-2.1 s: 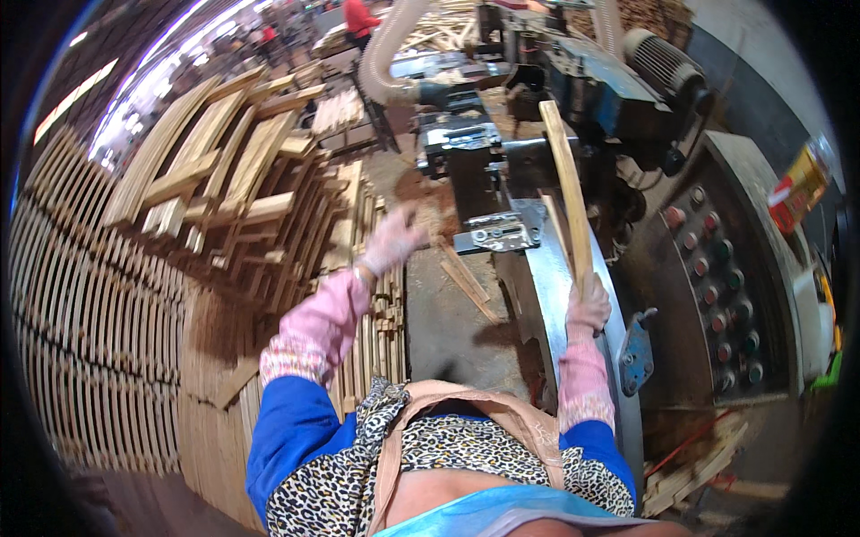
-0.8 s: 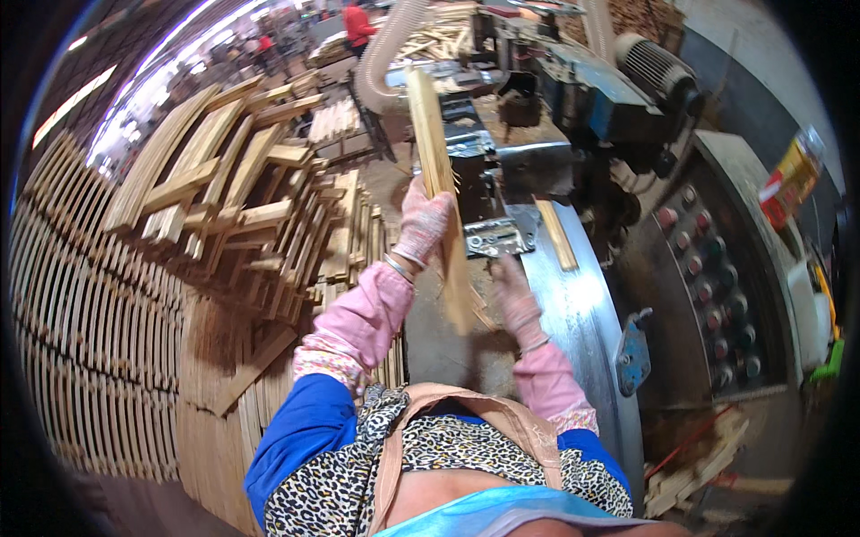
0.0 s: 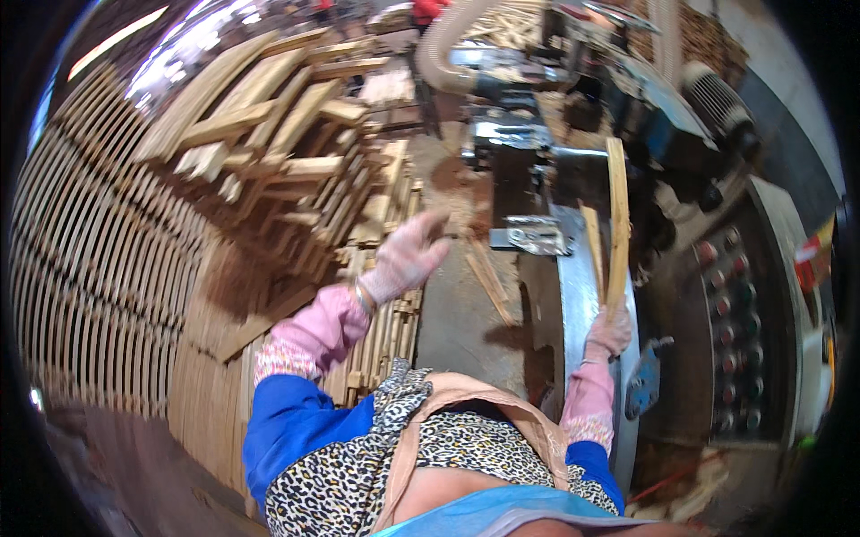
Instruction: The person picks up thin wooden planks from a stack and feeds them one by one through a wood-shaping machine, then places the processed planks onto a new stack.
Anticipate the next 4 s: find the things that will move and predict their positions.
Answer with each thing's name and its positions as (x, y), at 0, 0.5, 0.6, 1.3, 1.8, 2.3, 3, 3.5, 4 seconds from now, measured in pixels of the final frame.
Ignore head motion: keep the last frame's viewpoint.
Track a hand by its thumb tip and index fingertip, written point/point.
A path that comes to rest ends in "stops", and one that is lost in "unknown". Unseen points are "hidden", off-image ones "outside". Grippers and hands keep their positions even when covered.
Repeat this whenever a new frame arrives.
curved wooden plank: (618, 228) (605, 335) (605, 336) (588, 237) hidden hidden hidden hidden hidden
curved wooden plank: (208, 87) (194, 102) (195, 100) (489, 133) (606, 315) (603, 241) (597, 262) (592, 236) hidden
curved wooden plank: (228, 124) (228, 124) (228, 124) (228, 124) (228, 124) (228, 124) (277, 140) (281, 177) (480, 138)
left hand: (440, 243)/(439, 216) (166, 156)/(159, 144) (159, 155)/(159, 147) (497, 293)/(482, 273) (435, 328)/(429, 315) (255, 133)/(272, 129) (335, 127)/(345, 128) (388, 203)/(381, 200) (513, 300)/(513, 272)
right hand: (605, 310)/(622, 299) (597, 416)/(614, 404) (601, 414)/(620, 403) (477, 257)/(510, 214) (597, 409)/(611, 395) (596, 324)/(610, 315) (603, 325)/(611, 315) (588, 313)/(598, 297) (498, 284)/(532, 235)

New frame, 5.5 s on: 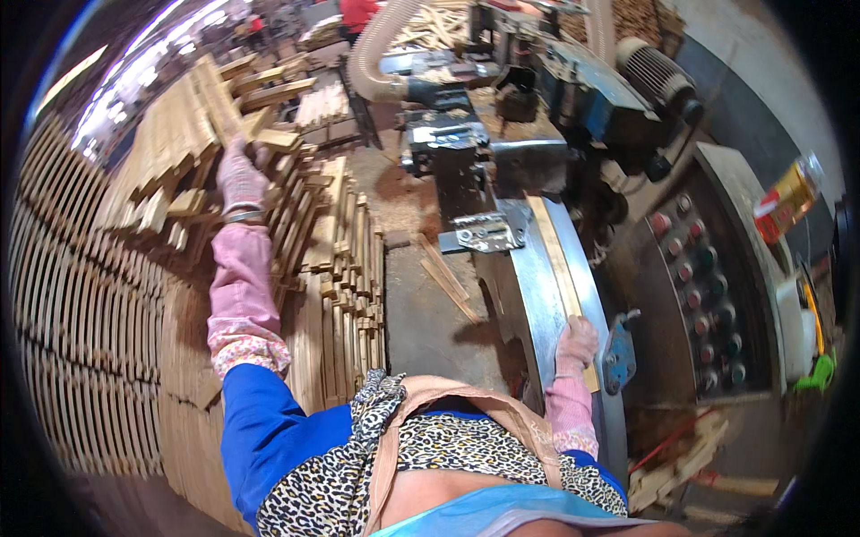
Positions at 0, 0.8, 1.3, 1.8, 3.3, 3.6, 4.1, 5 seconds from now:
curved wooden plank: (562, 275) (540, 221) hidden hidden hidden hidden hidden hidden
curved wooden plank: (219, 105) (511, 256) (553, 220) (562, 303) hidden hidden hidden hidden
curved wooden plank: (198, 110) (198, 110) (198, 110) (202, 116) (583, 245) (562, 196) (562, 306) hidden
curved wooden plank: hidden (178, 128) (178, 128) (178, 128) (178, 128) (178, 128) (168, 133) (551, 279)
left hand: (238, 138)/(242, 139) (475, 341)/(473, 314) (385, 260)/(384, 248) (213, 144)/(222, 146) (426, 314)/(418, 297) (327, 168)/(324, 157) (186, 148)/(203, 145) (471, 350)/(470, 322)
right hand: (569, 328)/(572, 325) (536, 352)/(551, 327) (570, 309)/(586, 295) (576, 390)/(591, 376) (575, 342)/(596, 330) (558, 270)/(571, 258) (577, 388)/(591, 375) (547, 375)/(567, 352)

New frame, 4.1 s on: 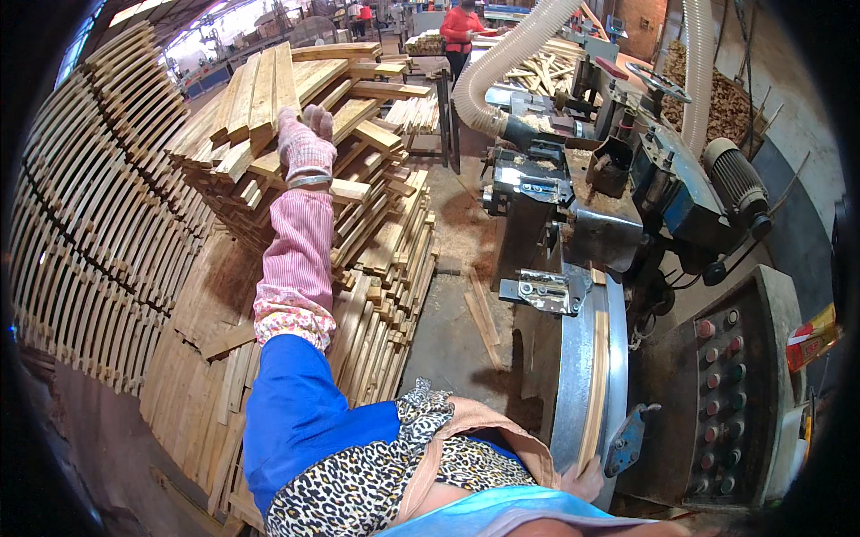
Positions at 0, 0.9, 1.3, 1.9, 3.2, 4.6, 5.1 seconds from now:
curved wooden plank: (285, 83) (596, 355) (643, 328) (593, 401) hidden hidden hidden
curved wooden plank: (262, 91) (262, 91) (262, 91) (273, 77) (601, 382) (606, 304) hidden
curved wooden plank: hidden hidden hidden hidden hidden (277, 60) (560, 285)
curved wooden plank: hidden hidden hidden hidden hidden (260, 58) (530, 285)
left hand: (293, 105)/(310, 108) (498, 397)/(506, 370) (468, 344)/(471, 317) (281, 117)/(273, 98) (460, 375)/(461, 346) (265, 146)/(278, 121) (541, 360)/(545, 346)
right hand: (578, 463)/(595, 454) (557, 443)/(582, 427) (600, 408)/(619, 401) (570, 473)/(582, 468) (570, 462)/(595, 454) (586, 326)/(597, 315) (542, 379)/(570, 359)

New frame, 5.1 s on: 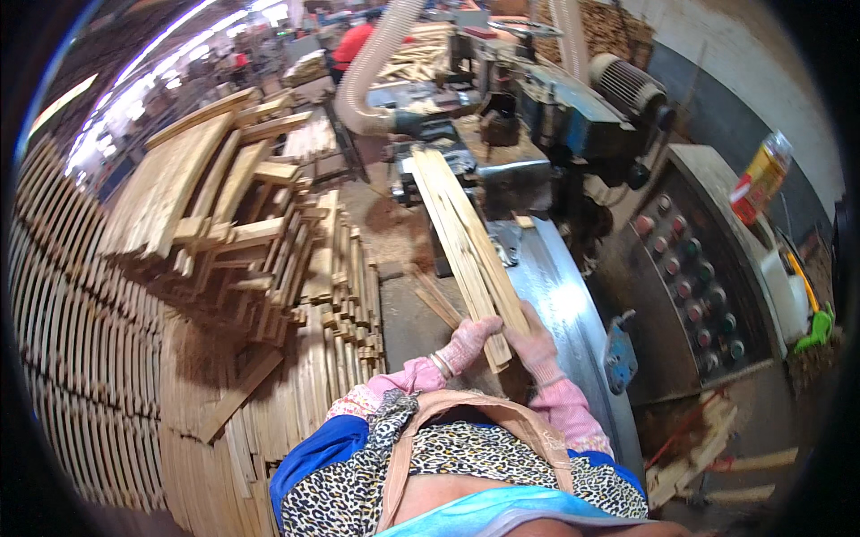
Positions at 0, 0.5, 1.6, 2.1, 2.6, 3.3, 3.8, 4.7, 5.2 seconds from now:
curved wooden plank: (477, 242) (578, 275) (536, 257) (523, 236) hidden hidden hidden hidden hidden
curved wooden plank: (454, 255) (451, 268) (393, 275) (456, 252) (586, 253) (574, 347) (544, 258) hidden hidden
curved wooden plank: (202, 117) (202, 117) (202, 117) (202, 117) (202, 117) (191, 119) (234, 93) (581, 290) (554, 301)
left hand: (495, 317)/(494, 303) (484, 331)/(481, 320) (430, 319)/(426, 317) (508, 345)/(506, 334) (442, 294)/(430, 282) (245, 90)/(257, 99) (345, 96)/(350, 104) (478, 350)/(481, 326) (263, 142)/(253, 125)
right hand: (505, 334)/(523, 305) (581, 370)/(598, 358) (556, 307)/(560, 306) (506, 353)/(513, 328) (578, 347)/(594, 334) (586, 431)/(599, 425) (536, 307)/(556, 295) (582, 377)/(600, 364) (575, 376)/(584, 365)

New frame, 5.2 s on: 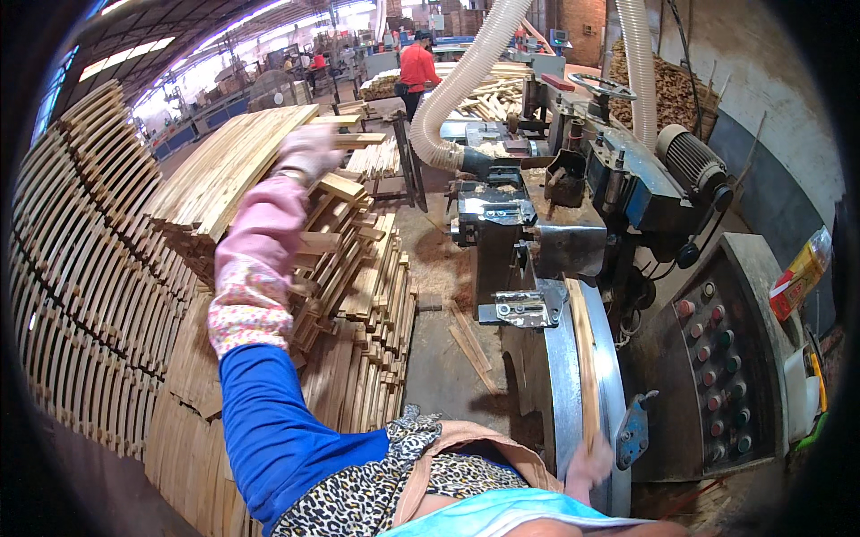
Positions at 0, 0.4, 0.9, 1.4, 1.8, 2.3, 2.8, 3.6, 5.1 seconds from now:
curved wooden plank: (587, 369) (588, 367) (580, 312) hidden hidden hidden hidden hidden hidden
curved wooden plank: (251, 164) (273, 154) (443, 268) (592, 426) (612, 274) (594, 418) (579, 317) hidden hidden
curved wooden plank: hidden hidden (255, 160) (255, 160) (255, 160) (256, 154) (384, 184) (607, 367) (579, 309)
curved wooden plank: hidden hidden hidden hidden hidden hidden (238, 163) (238, 163) (462, 254)
left hand: (344, 153)/(336, 133) (266, 164)/(266, 155) (447, 270)/(468, 267) (481, 305)/(503, 287) (426, 186)/(433, 163) (245, 173)/(246, 155) (366, 185)/(380, 174) (465, 287)/(490, 266) (466, 273)/(489, 268)
right hand: (587, 444)/(599, 436) (592, 441)/(601, 436) (544, 366)/(565, 332) (573, 507)/(598, 498) (588, 364)/(608, 356) (583, 494)/(603, 486) (578, 357)/(597, 341) (592, 449)/(608, 440) (532, 355)/(551, 324)

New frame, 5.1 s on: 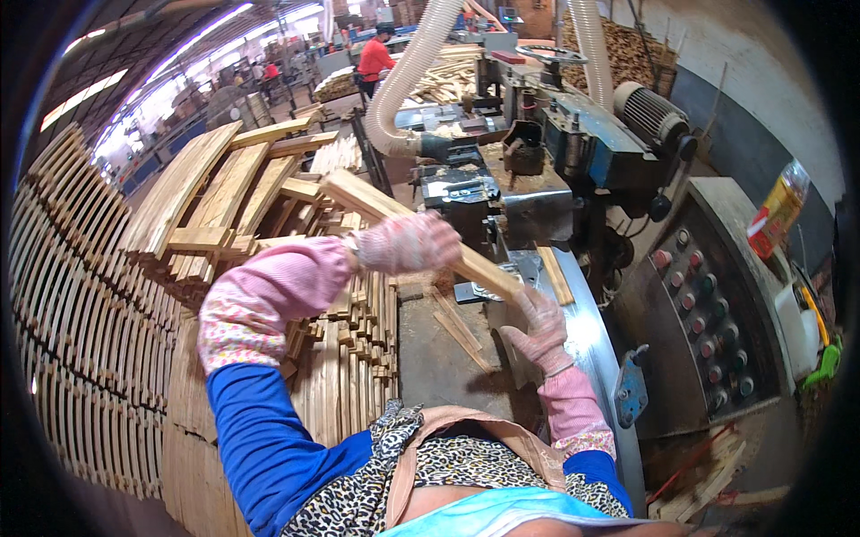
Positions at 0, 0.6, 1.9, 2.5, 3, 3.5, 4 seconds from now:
curved wooden plank: (423, 235) (583, 383) (565, 285) hidden hidden hidden hidden
curved wooden plank: (188, 185) (188, 185) (284, 154) (531, 322) (623, 282) (584, 360) (561, 293)
curved wooden plank: hidden hidden (178, 185) (178, 185) (178, 185) (190, 176) (241, 149)
left hand: (434, 254)/(456, 246) (528, 317)/(545, 311) (248, 176)/(260, 150) (513, 294)/(532, 289) (406, 208)/(420, 190) (189, 199)/(188, 179) (221, 168)/(231, 148)
right hand: (515, 327)/(529, 294) (580, 456)/(599, 438) (579, 329)/(580, 327) (568, 408)/(583, 386) (598, 366)/(622, 355) (584, 436)/(602, 422) (579, 348)/(594, 343)

